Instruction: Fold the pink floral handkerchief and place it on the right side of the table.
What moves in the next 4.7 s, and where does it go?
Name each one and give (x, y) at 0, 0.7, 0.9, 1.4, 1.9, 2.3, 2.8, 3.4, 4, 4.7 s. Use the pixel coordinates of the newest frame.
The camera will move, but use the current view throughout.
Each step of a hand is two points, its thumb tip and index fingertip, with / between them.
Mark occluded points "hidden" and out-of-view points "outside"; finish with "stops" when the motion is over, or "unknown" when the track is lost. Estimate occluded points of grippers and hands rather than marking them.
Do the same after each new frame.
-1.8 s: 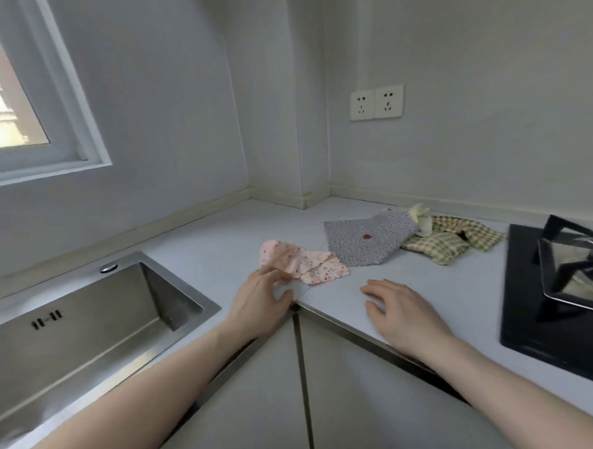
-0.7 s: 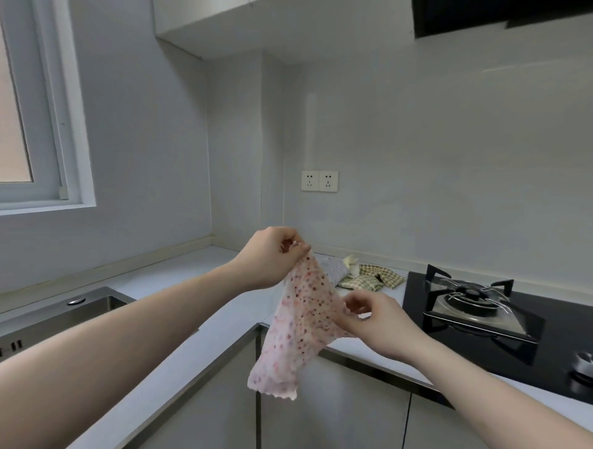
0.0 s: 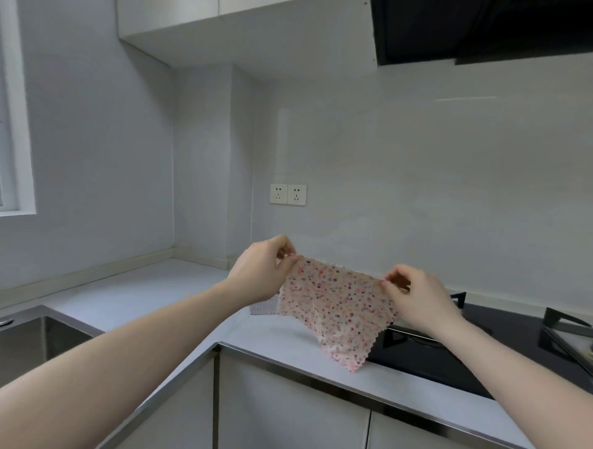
pink floral handkerchief: (337, 307) (341, 306) (346, 280) (358, 378) (352, 366) (348, 367) (358, 361) (339, 361) (329, 362) (319, 353)
left hand: (297, 252)/(294, 257) (292, 251)/(289, 259) (298, 227)/(297, 234) (300, 357)/(293, 364) (300, 334)/(296, 339) (302, 336)/(301, 337) (306, 336)/(299, 340) (297, 347)/(302, 341) (297, 334)/(303, 339) (297, 349)/(294, 339)
right hand: (381, 283)/(383, 288) (400, 272)/(398, 276) (412, 247)/(407, 250) (419, 370)/(419, 375) (390, 333)/(389, 328) (385, 338)/(390, 329) (393, 331)/(394, 323) (331, 323)/(334, 316) (336, 333)/(336, 323) (334, 349)/(335, 341)

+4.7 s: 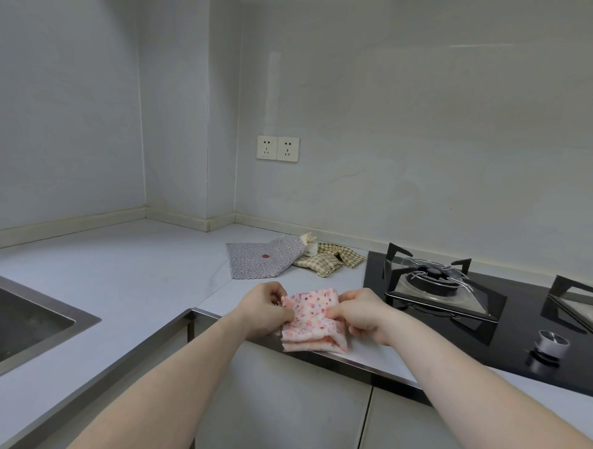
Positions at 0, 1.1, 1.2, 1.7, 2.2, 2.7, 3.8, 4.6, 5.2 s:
pink floral handkerchief: (312, 321) (315, 309) (319, 309) (322, 309) (326, 293) (326, 239) outside hidden outside
left hand: (286, 317)/(283, 306) (292, 299)/(297, 304) (300, 296)/(296, 305) (296, 302)/(293, 295) (292, 304)/(294, 299) (294, 308)/(293, 307) outside outside outside
right hand: (330, 317)/(331, 309) (341, 300)/(334, 310) (340, 293)/(338, 312) (331, 306)/(338, 296) (330, 316)/(329, 307) (332, 315)/(327, 301) outside outside outside

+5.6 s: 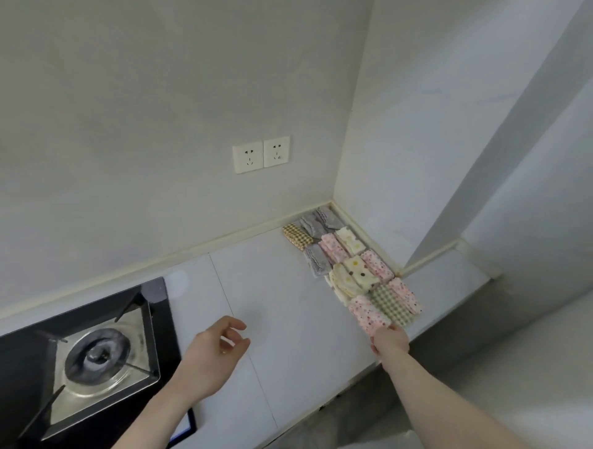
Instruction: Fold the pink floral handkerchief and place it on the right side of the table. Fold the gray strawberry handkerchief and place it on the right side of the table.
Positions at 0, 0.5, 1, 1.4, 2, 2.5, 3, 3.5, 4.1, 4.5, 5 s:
pink floral handkerchief: (369, 315) (369, 311) (357, 331) hidden hidden hidden hidden hidden hidden hidden hidden
left hand: (247, 340)/(247, 332) (238, 356)/(239, 348) outside outside unknown
right hand: (381, 332)/(386, 325) (358, 341)/(370, 322) (202, 382)/(196, 367) outside outside outside outside unknown

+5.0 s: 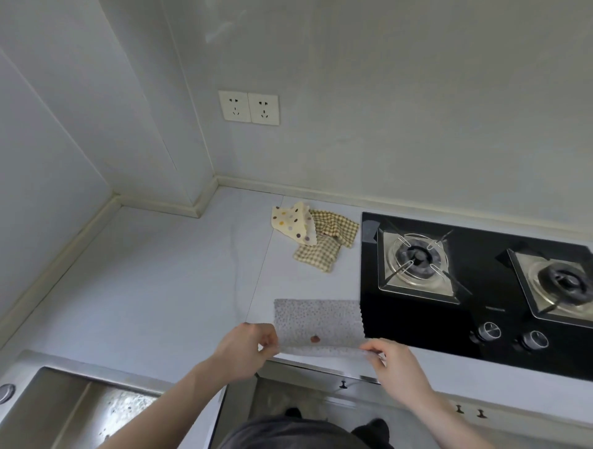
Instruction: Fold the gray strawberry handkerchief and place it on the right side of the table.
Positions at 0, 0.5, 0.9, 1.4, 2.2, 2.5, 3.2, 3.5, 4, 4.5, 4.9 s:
gray strawberry handkerchief: (318, 328) (317, 335) (319, 332) (317, 334) (318, 327) (319, 325) (307, 325) (288, 325) (299, 327) (305, 332) (301, 332)
left hand: (275, 346)/(273, 349) (273, 321)/(276, 322) (274, 317)/(274, 301) (273, 319)/(275, 311) (271, 302)/(270, 303) (282, 307)/(278, 295) (277, 331)/(284, 330) (265, 329)/(273, 326) (281, 312)/(275, 291) (294, 321)/(296, 312) (283, 328)/(290, 323)
right hand: (366, 354)/(356, 352) (363, 328)/(358, 325) (362, 316)/(365, 306) (357, 331)/(365, 323) (364, 312)/(366, 314) (350, 322)/(363, 316) (327, 313)/(331, 311) (290, 311)/(291, 311) (317, 322)/(316, 317) (319, 326)/(325, 307) (318, 333)/(310, 330)

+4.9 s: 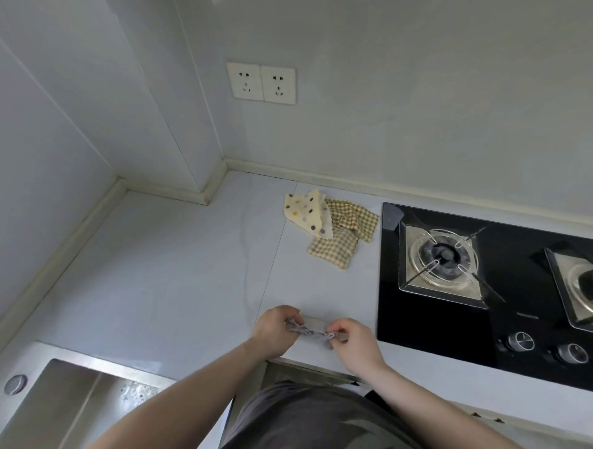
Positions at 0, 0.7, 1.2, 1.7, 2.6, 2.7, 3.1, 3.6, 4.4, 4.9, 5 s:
gray strawberry handkerchief: (314, 331) (347, 345) outside outside outside outside outside outside outside outside outside
left hand: (295, 331)/(303, 325) (325, 334)/(316, 318) (511, 362)/(512, 340) outside outside outside outside outside outside outside outside
right hand: (333, 337)/(324, 334) (346, 348)/(351, 329) (541, 405)/(528, 387) outside outside outside outside outside outside outside outside

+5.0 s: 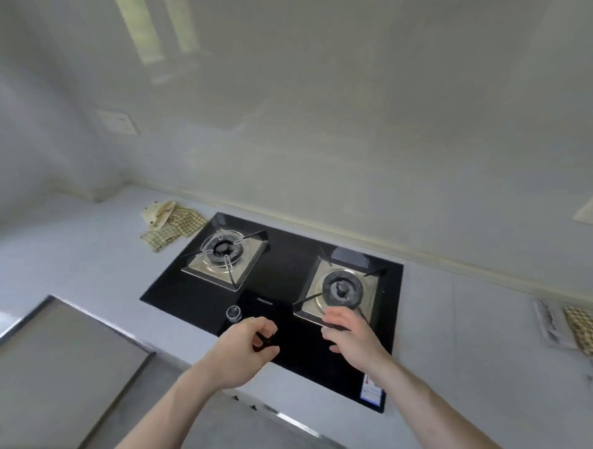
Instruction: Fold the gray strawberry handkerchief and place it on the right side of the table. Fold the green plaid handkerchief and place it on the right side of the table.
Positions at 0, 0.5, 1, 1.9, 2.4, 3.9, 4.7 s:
green plaid handkerchief: (160, 237) (160, 237) (160, 237) (160, 241) (123, 285) (100, 270) (119, 248)
left hand: (278, 346)/(277, 331) (130, 350)/(131, 337) (105, 288)/(107, 278) (135, 255)/(148, 246) (94, 272)/(102, 269) (79, 245)/(85, 239) (77, 213)/(75, 216)
right hand: (324, 328)/(322, 309) (175, 323)/(175, 302) (145, 266)/(145, 251) (116, 251)/(124, 240) (100, 274)/(108, 264) (81, 249)/(82, 248) (113, 249)/(109, 248)

